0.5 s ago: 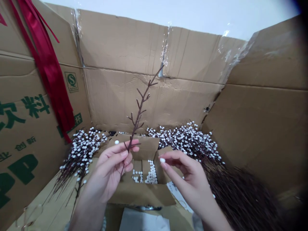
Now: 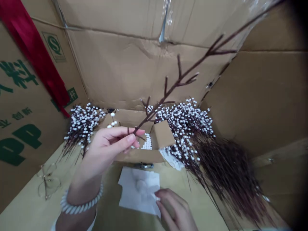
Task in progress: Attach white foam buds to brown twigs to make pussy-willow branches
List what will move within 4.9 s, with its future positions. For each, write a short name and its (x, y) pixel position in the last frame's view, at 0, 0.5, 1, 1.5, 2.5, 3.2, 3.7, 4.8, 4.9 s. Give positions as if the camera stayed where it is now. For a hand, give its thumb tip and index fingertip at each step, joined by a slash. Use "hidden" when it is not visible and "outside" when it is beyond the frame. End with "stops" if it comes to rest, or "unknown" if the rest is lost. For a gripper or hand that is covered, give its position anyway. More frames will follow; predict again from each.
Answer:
brown twig: (177, 83) (164, 191) (160, 184) (155, 186) (146, 152) (153, 147) (168, 96) (180, 96) (181, 98)
white foam bud: (158, 199) hidden hidden hidden (160, 220) (171, 202) (173, 139) (163, 125) (163, 125)
left hand: (137, 135)/(139, 140) (136, 201)/(143, 200) (140, 194)/(145, 195) (139, 192)/(143, 193) (152, 201)/(149, 202) (155, 188)/(152, 190) (162, 137)/(161, 142) (154, 129)/(156, 131) (154, 129)/(156, 131)
right hand: (162, 201)/(157, 201) (164, 224)/(154, 221) (164, 224)/(155, 221) (163, 222)/(155, 220) (162, 221)/(156, 219) (173, 205)/(169, 203) (171, 141)/(175, 134) (160, 127)/(162, 124) (160, 127)/(162, 125)

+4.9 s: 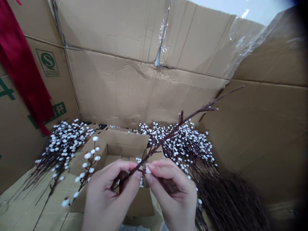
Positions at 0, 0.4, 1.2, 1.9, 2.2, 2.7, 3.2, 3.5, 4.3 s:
brown twig: (174, 130) (176, 131) (149, 117) (103, 103) (107, 107) (109, 109) (133, 117) (138, 121) (160, 143)
white foam bud: (148, 170) (148, 170) (136, 156) (99, 139) (102, 141) (108, 143) (115, 144) (119, 144) (130, 150)
white foam bud: hidden hidden hidden hidden hidden (136, 145) (136, 147) (141, 147) (143, 157)
left hand: (138, 170)/(141, 174) (140, 169)/(144, 174) (127, 154)/(130, 147) (101, 148)/(98, 145) (106, 146)/(105, 145) (111, 149)/(109, 148) (125, 154)/(122, 151) (130, 153)/(125, 151) (136, 161)/(139, 161)
right hand: (145, 171)/(146, 173) (145, 172)/(145, 174) (132, 162)/(130, 163) (129, 179)/(128, 173) (122, 170)/(123, 166) (136, 146)/(138, 144) (136, 147)/(139, 144) (138, 144)/(139, 144) (143, 152)/(145, 156)

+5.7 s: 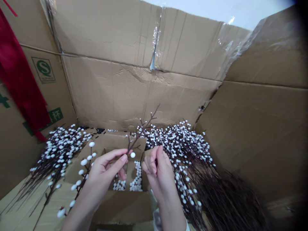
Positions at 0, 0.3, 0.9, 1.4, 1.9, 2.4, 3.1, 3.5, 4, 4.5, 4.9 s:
brown twig: (142, 131) (138, 132) (119, 130) (141, 143) (146, 145) (137, 152) (142, 149) (141, 149) (144, 148) (147, 148) (149, 148)
white foam bud: (133, 155) (127, 160) (119, 164) (119, 169) (121, 172) (118, 172) (119, 174) (118, 175) (118, 177) (119, 181) (120, 181)
white foam bud: hidden hidden hidden (146, 158) (139, 159) (136, 156) (136, 157) stops
left hand: (129, 155)/(130, 151) (124, 153)/(128, 154) (130, 159)/(121, 152) (132, 159)/(130, 167) (131, 161)/(131, 169) (127, 160)/(128, 167) (127, 161)/(130, 163) (126, 163)/(130, 165) (128, 163)/(132, 165) stops
right hand: (160, 144)/(152, 161) (151, 145)/(153, 153) (147, 147)/(150, 154) (148, 149)/(149, 156) (140, 153)/(142, 156) (135, 155)/(138, 158) (136, 157)/(138, 160) (137, 157)/(140, 162) (138, 157)/(139, 163) (137, 159)/(137, 165) (136, 159)/(136, 164)

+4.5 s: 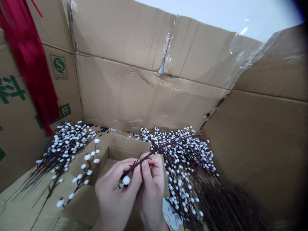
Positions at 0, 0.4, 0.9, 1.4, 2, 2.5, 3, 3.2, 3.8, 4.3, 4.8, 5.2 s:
brown twig: (155, 151) (157, 151) (151, 151) (150, 144) (160, 165) (160, 166) stops
white foam bud: (127, 180) (127, 180) (127, 176) (126, 169) (131, 179) stops
white foam bud: (144, 160) (143, 160) (142, 160) (145, 165) (150, 185) (146, 185) stops
white foam bud: hidden hidden hidden hidden (155, 159) (148, 162) stops
left hand: (135, 164)/(139, 165) (136, 165)/(140, 165) (137, 163)/(141, 165) (138, 159)/(134, 180) (146, 168)/(143, 191) (141, 167)/(139, 188) (142, 167)/(134, 189) (141, 168)/(133, 189) (142, 167)/(132, 187) (142, 167)/(132, 187) (141, 167)/(134, 188) (143, 167)/(135, 188)
right hand: (145, 160)/(144, 167) (144, 161)/(144, 166) (145, 159)/(144, 165) (156, 149)/(157, 145) (155, 153)/(154, 156) (147, 161)/(155, 158) (148, 163)/(154, 160) (150, 162)/(155, 160) (147, 164)/(154, 161) (147, 163)/(153, 161) (148, 167)/(151, 162) (146, 164)/(151, 162)

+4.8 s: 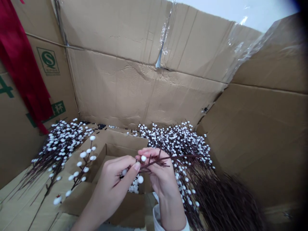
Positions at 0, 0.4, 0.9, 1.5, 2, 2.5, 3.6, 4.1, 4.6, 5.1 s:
brown twig: (156, 161) (157, 163) (157, 163) (157, 164) (158, 164) (158, 165) (157, 174) (155, 177) (146, 168) (138, 157)
white foam bud: (125, 173) (125, 174) (125, 174) (125, 175) (125, 176) (125, 175) hidden hidden (113, 176) (107, 166)
white foam bud: (141, 180) (141, 181) (142, 181) (142, 182) (142, 183) (141, 182) (140, 182) (137, 185) (133, 182) (125, 171)
white foam bud: (143, 158) (144, 159) (143, 159) (143, 160) (143, 161) (142, 161) (145, 171) (140, 172) (135, 163) (126, 153)
left hand: (137, 163)/(129, 183) (139, 163)/(131, 183) (139, 162)/(128, 182) (139, 164)/(127, 185) (139, 163)/(129, 183) (140, 164)/(130, 184) (135, 172)/(141, 176) (131, 175)/(139, 175) (128, 166)/(133, 171) (121, 158)/(126, 163)
right hand: (142, 162)/(147, 157) (141, 160)/(146, 157) (138, 162)/(146, 158) (141, 161)/(147, 159) (142, 162)/(146, 159) (142, 162)/(146, 158) (131, 157)/(137, 152) unknown

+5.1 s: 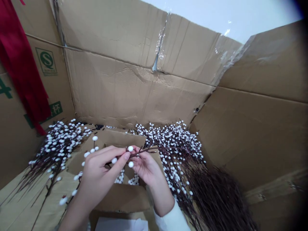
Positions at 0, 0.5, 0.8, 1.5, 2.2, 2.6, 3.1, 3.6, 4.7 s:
brown twig: (142, 151) (150, 164) (143, 151) (153, 169) (153, 177) (154, 174) (152, 172) (151, 176) (153, 180)
white foam bud: (115, 160) (122, 166) (118, 159) (125, 165) hidden hidden hidden hidden hidden
white foam bud: (131, 164) (136, 176) (130, 165) (134, 177) (134, 182) (136, 180) (135, 179) (134, 183) (136, 185)
white foam bud: (130, 149) (139, 159) (132, 150) (141, 161) (143, 166) (143, 165) (142, 165) (142, 167) (145, 170)
white foam bud: hidden (144, 155) (143, 155) (142, 151) (142, 161) (143, 160) (141, 159) (140, 161) (143, 165)
left hand: (127, 153)/(131, 157) (136, 160)/(136, 174) (131, 152)/(132, 163) (140, 161)/(137, 175) (141, 165)/(137, 182) (140, 164)/(134, 181) (136, 165)/(132, 179) (137, 168)/(130, 184) (142, 169)/(141, 184)
right hand: (135, 150)/(135, 148) (143, 144)/(142, 148) (140, 141)/(140, 143) (143, 145)/(142, 152) (140, 150)/(142, 160) (141, 150)/(142, 159) (138, 149)/(138, 158) (138, 151)/(140, 160) (140, 156)/(143, 163)

